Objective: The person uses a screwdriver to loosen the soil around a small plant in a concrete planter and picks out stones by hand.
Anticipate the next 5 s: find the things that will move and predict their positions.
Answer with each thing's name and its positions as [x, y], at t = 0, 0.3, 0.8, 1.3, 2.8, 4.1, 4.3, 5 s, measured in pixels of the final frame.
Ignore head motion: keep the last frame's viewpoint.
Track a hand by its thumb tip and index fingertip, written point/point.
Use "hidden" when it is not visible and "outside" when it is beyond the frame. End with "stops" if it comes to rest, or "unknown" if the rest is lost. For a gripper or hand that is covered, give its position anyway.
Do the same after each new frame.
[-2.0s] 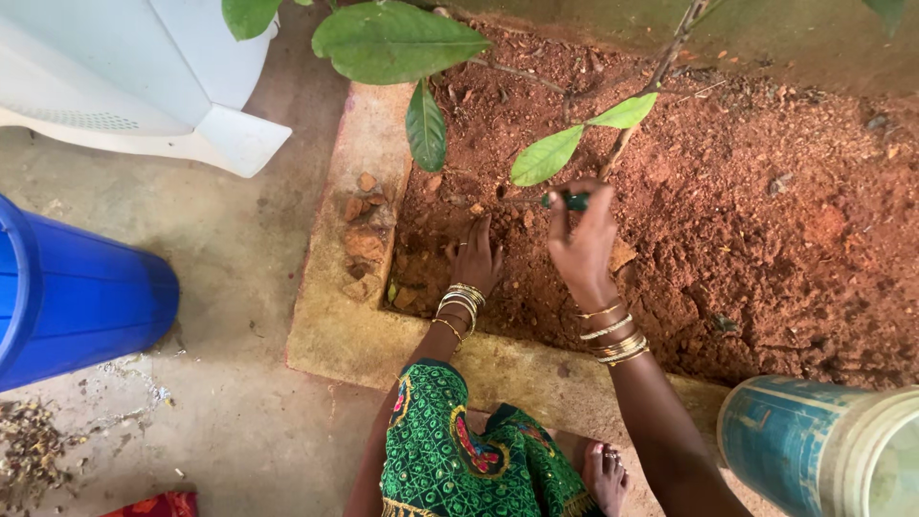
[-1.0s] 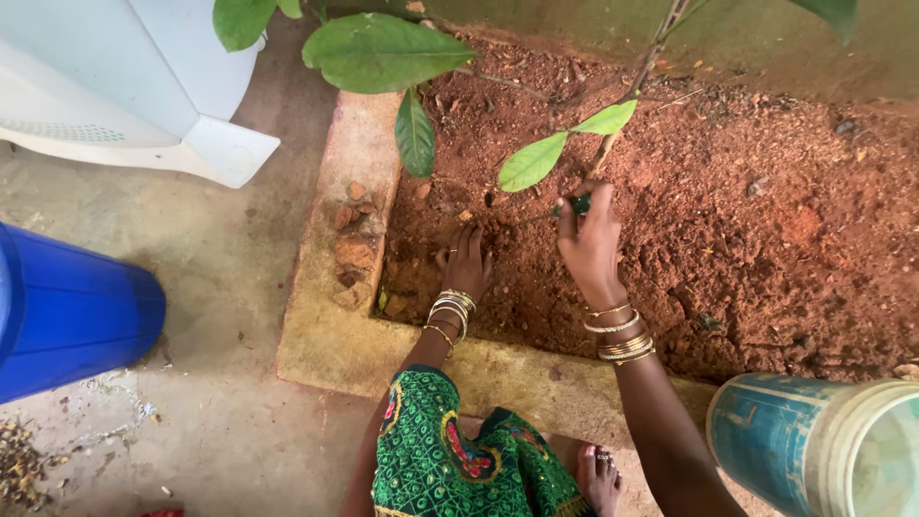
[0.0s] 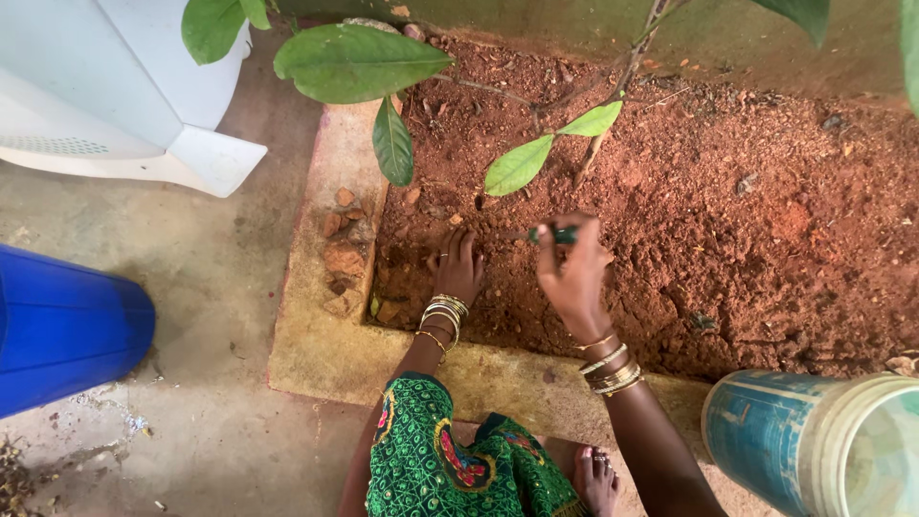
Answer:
green-handled screwdriver: [536, 234] [537, 233] [530, 239] [528, 244] [523, 218] [516, 217] [517, 237] [532, 241]
right hand: [545, 231]/[557, 220] [549, 224]/[562, 217] [536, 237]/[545, 227] [535, 239]/[542, 230] [532, 213]/[542, 206] [524, 217]/[528, 215] [528, 241]/[528, 232] [531, 255]/[539, 241]

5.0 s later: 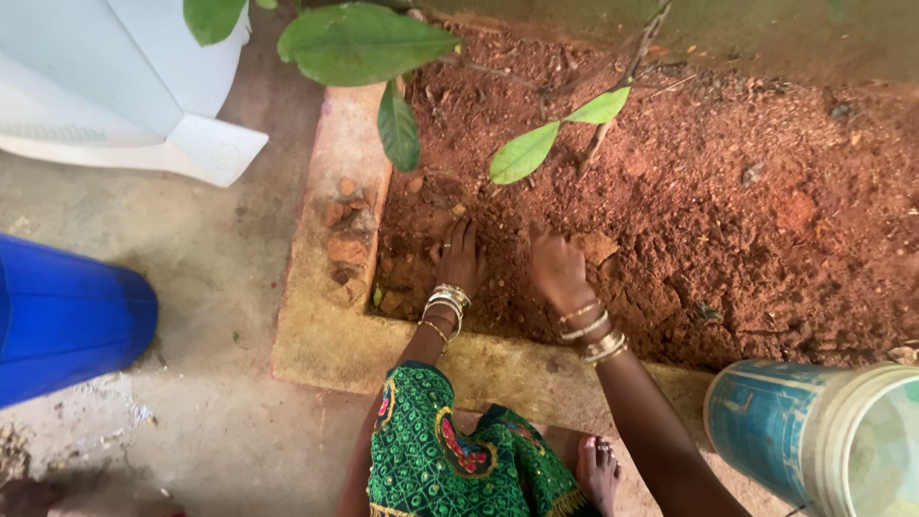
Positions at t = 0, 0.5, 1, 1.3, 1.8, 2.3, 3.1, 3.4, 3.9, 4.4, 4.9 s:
green-handled screwdriver: [533, 233] [573, 255] [571, 300] [543, 300] [546, 298] [546, 299] [557, 291] [562, 285] [557, 285] [543, 296] [552, 306]
left hand: [481, 250]/[472, 220] [488, 255]/[481, 226] [515, 272]/[520, 242] [510, 275]/[517, 245] [512, 271]/[519, 240] [511, 273]/[516, 242] [510, 271]/[514, 241] [512, 272]/[516, 242] [512, 274]/[516, 243] [510, 271]/[517, 240] [510, 274]/[509, 240]
right hand: [532, 246]/[539, 232] [584, 270]/[582, 267] [581, 296]/[585, 300] [552, 329]/[551, 296] [547, 309]/[543, 294] [542, 307]/[541, 285] [559, 307]/[554, 289] [568, 303]/[564, 292] [565, 301]/[559, 302] [544, 319]/[543, 288] [551, 315]/[549, 295]

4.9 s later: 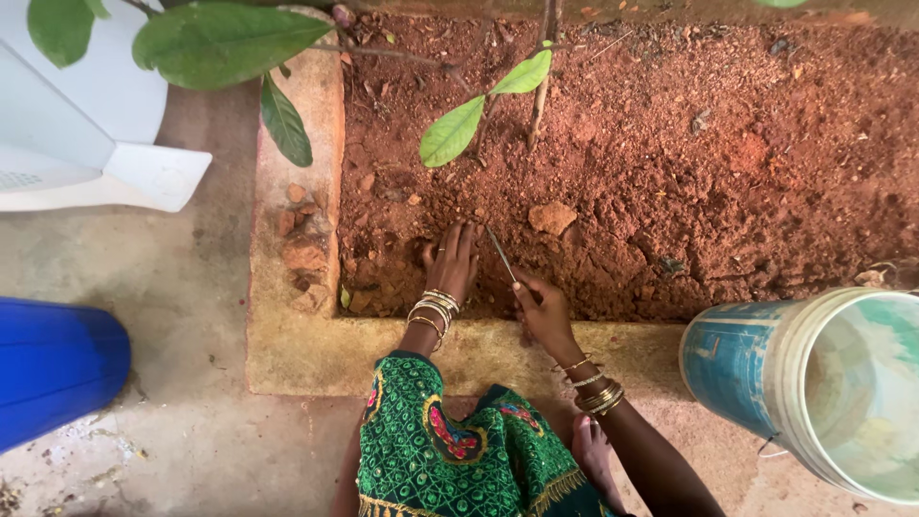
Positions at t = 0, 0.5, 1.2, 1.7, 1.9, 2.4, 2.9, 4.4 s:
green-handled screwdriver: [515, 281] [521, 272] [518, 195] [534, 189] [525, 200] [526, 201] [544, 193] [513, 207]
right hand: [516, 290]/[512, 271] [518, 286]/[518, 264] [529, 191]/[538, 176] [546, 186]/[561, 176] [526, 196]/[539, 185] [538, 198]/[552, 189] [559, 187]/[574, 181] [513, 204]/[525, 190]

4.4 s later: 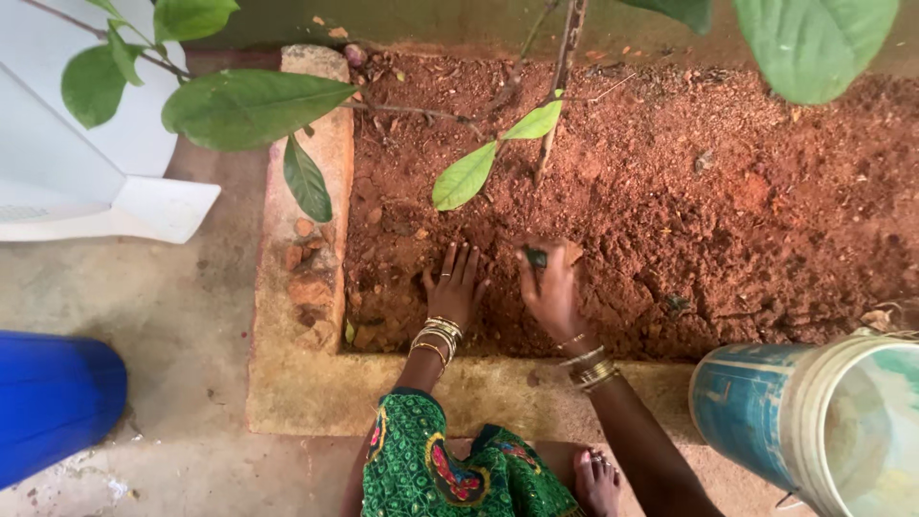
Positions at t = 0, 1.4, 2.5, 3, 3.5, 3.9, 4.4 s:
green-handled screwdriver: [523, 253] [515, 276] [526, 274] [505, 287] [508, 290] [549, 290] [529, 280]
left hand: [487, 284]/[475, 250] [480, 252]/[469, 227] [470, 255]/[463, 226] [463, 247]/[462, 220] [466, 241]/[463, 222] [461, 244]/[463, 233] [454, 245]/[442, 230]
right hand: [523, 250]/[535, 236] [521, 281]/[524, 273] [534, 292]/[532, 270] [506, 300]/[518, 309] [519, 315]/[521, 313] [556, 307]/[550, 280] [536, 295]/[530, 271]

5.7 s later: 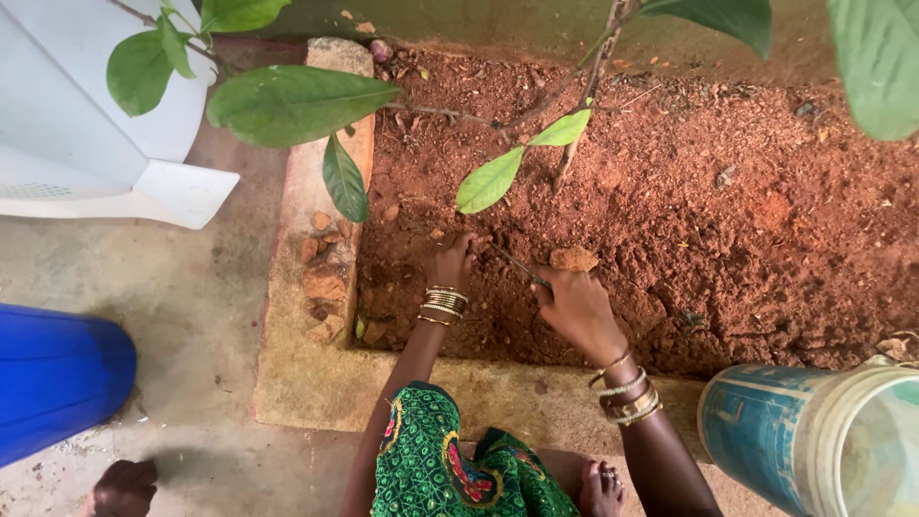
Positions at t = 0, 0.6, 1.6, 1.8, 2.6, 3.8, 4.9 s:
green-handled screwdriver: [531, 274] [512, 260] [522, 281] [515, 275] [515, 268] [502, 285] [513, 289]
left hand: [471, 259]/[470, 239] [468, 247]/[466, 232] stops
right hand: [540, 290]/[534, 270] [520, 271]/[524, 267] [536, 299]/[528, 272] [527, 289]/[519, 268] [536, 288]/[528, 276] [516, 298]/[522, 301] [526, 297]/[532, 310]

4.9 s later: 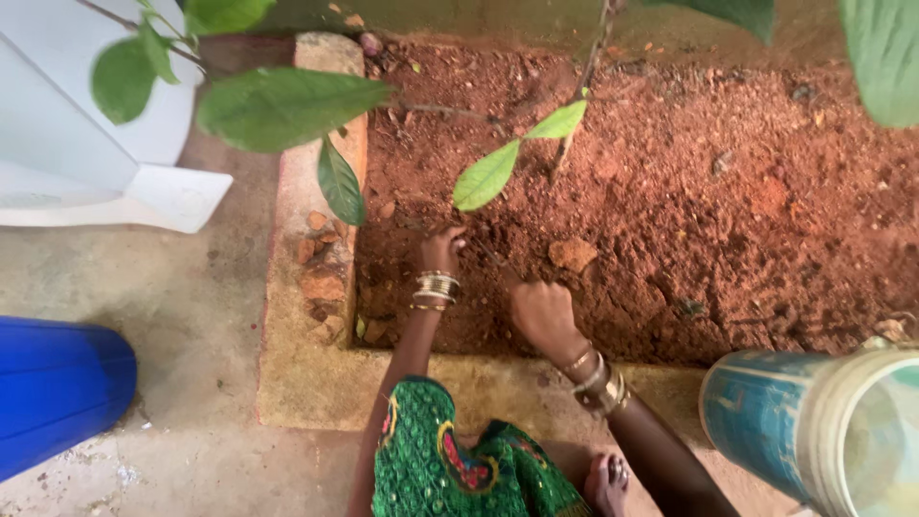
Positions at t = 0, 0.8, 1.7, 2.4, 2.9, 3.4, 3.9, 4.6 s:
green-handled screwdriver: [511, 281] [505, 282] [514, 280] [494, 280] [464, 259] [491, 263] [520, 277] [511, 263]
right hand: [524, 289]/[530, 302] [516, 302]/[511, 284] [518, 292]/[514, 276] [505, 300]/[507, 298] [485, 283]/[456, 237] [510, 291]/[510, 291] [531, 288]/[522, 267] [518, 274]/[511, 255]

